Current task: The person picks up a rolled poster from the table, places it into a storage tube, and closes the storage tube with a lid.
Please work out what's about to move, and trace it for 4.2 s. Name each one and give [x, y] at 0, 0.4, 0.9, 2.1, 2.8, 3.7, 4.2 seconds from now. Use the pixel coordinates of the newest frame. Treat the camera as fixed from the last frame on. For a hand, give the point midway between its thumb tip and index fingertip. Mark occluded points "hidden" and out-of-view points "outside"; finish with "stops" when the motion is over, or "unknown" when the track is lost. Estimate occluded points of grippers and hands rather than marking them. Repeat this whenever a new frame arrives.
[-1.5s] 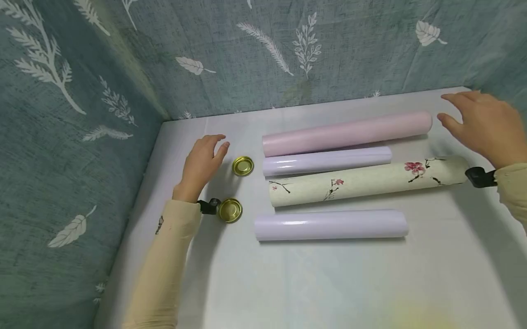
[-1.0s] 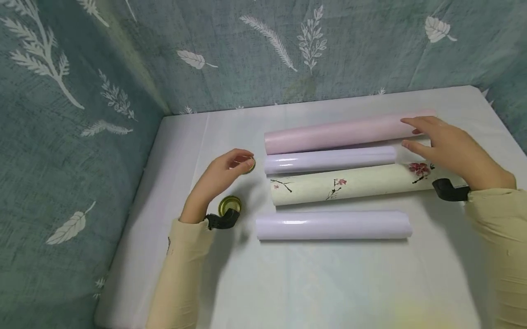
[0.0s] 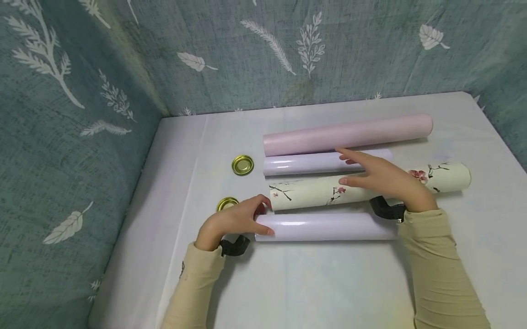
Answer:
glossy lavender rolled poster: [331, 228] [330, 227] [323, 223] [268, 217] [257, 216] [253, 211] [251, 207]
cream floral storage tube: [370, 186] [371, 189] [370, 187] [370, 187] [368, 191] [377, 181] [380, 179]
left hand: [264, 221] [265, 223] [259, 214] [213, 188] [205, 180] stops
right hand: [330, 164] [320, 180] [322, 178] [319, 186] [312, 193] [320, 178] [324, 177]

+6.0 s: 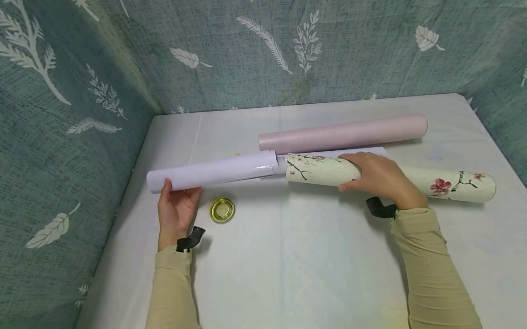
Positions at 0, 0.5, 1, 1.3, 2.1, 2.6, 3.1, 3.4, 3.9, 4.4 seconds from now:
glossy lavender rolled poster: [213, 172] [212, 170] [212, 167] [213, 167] [215, 171] [223, 179] [225, 180] [226, 180] [230, 180] [231, 180]
cream floral storage tube: [390, 178] [387, 174] [377, 172] [374, 169] [371, 172] [369, 181] [367, 187] [367, 187] [366, 187] hidden
right hand: [332, 173] [329, 167] [321, 165] [321, 164] [317, 170] [314, 181] [309, 185] [308, 185] [306, 180] unknown

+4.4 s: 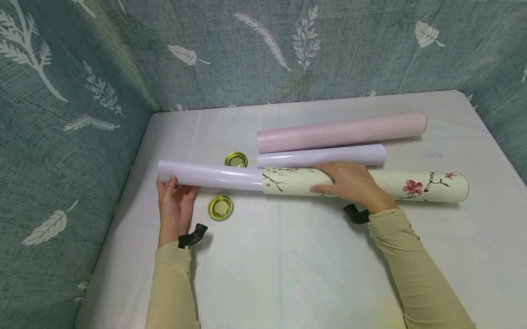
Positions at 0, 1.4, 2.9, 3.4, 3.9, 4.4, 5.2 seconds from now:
glossy lavender rolled poster: [230, 177] [242, 179] [253, 179] stops
left hand: [166, 172] [178, 171] [186, 172] stops

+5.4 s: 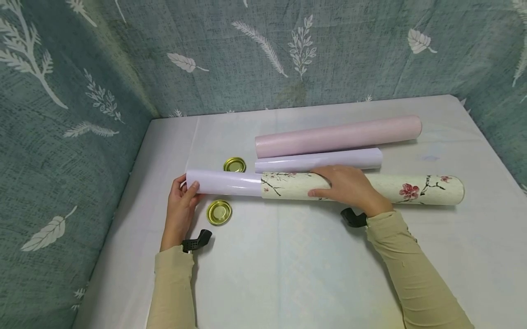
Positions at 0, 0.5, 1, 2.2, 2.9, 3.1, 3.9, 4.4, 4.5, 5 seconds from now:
left hand: [189, 178] [193, 179] [197, 181] [204, 180] stops

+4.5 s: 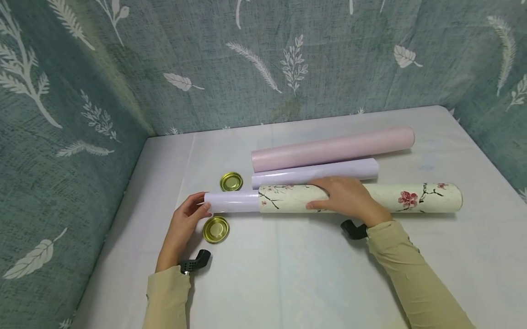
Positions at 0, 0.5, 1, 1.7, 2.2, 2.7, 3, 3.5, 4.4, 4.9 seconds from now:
left hand: [203, 198] [203, 198] [205, 197] [208, 198] [211, 199] [213, 199] [215, 199] [219, 200] [228, 201] [231, 201]

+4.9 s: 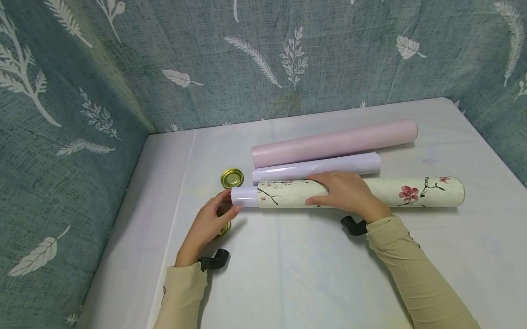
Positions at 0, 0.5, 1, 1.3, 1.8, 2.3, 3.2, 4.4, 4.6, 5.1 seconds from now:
left hand: [231, 198] [236, 198] [241, 199] [245, 200] [249, 200] [252, 200] [259, 204] [226, 195] [220, 197] [217, 208]

